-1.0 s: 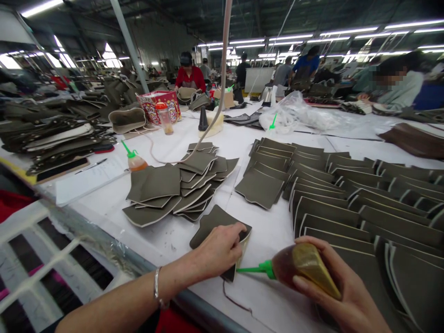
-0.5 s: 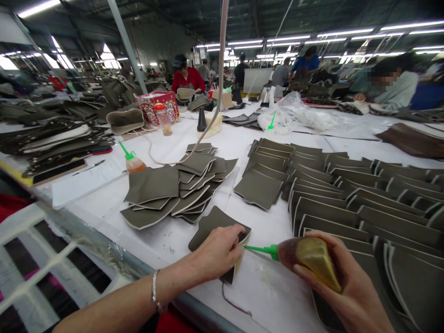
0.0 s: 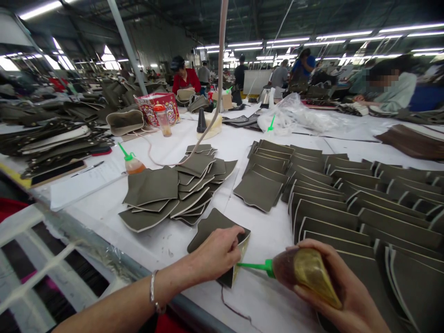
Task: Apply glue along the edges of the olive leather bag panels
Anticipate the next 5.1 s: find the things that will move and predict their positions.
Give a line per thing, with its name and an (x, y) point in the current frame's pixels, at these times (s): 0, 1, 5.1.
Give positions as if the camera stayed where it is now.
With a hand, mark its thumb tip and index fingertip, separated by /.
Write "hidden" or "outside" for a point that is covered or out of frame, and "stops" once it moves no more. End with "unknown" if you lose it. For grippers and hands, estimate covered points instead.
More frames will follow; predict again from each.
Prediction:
amber glue bottle with green nozzle: (301, 272) (305, 256) hidden
olive leather panel: (219, 241) (219, 240) (257, 187)
olive leather panel: (195, 164) (195, 164) (201, 185)
left hand: (235, 250)/(249, 239) (236, 249)/(250, 235) (221, 204)/(231, 203)
right hand: (296, 272)/(302, 245) (297, 259)/(308, 237) unknown

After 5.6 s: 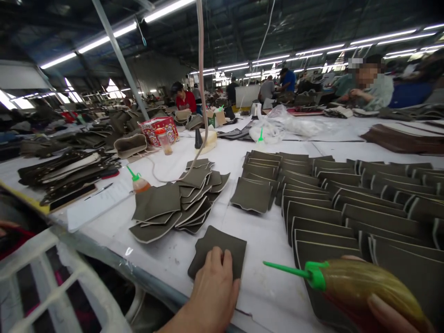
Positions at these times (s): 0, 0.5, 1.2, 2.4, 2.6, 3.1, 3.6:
amber glue bottle with green nozzle: hidden hidden (290, 255) (289, 260) (286, 276) (284, 289) hidden
olive leather panel: (219, 253) (216, 250) (216, 241) stops
left hand: (231, 279)/(229, 253) (229, 271)/(232, 261) (229, 253)/(239, 246) (231, 255)/(239, 243) stops

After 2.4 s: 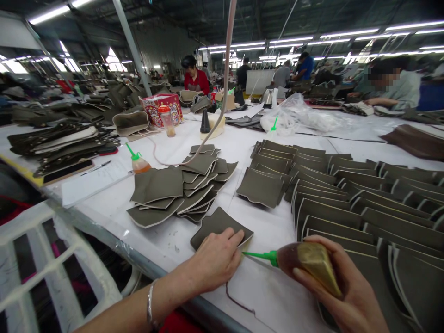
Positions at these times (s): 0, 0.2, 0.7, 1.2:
amber glue bottle with green nozzle: (305, 265) (300, 280) (297, 294) hidden
right hand: (298, 269)/(306, 245) (294, 279)/(301, 252) (294, 291)/(299, 262) unknown

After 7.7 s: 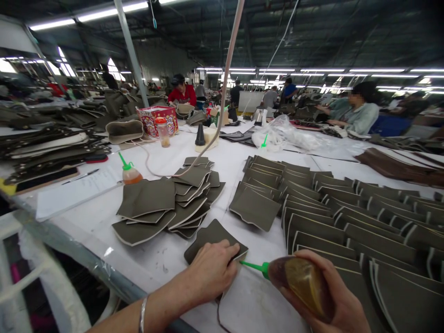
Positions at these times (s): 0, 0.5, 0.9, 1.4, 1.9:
amber glue bottle with green nozzle: (298, 281) (300, 282) (298, 298) (295, 301) (293, 305)
left hand: (233, 260)/(242, 257) (231, 260)/(240, 254) (229, 259)/(240, 250) stops
right hand: (289, 279)/(298, 256) (292, 282)/(299, 259) (290, 300)/(297, 273) unknown

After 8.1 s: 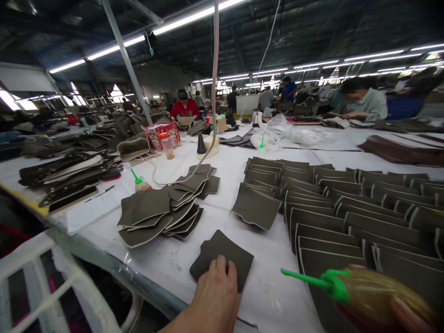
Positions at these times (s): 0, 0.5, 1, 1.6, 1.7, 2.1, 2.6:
olive leather panel: (222, 261) (220, 259) (220, 248) stops
left hand: (232, 298)/(232, 265) (237, 298)/(236, 263) (235, 260)/(241, 252) (238, 253)/(242, 252) stops

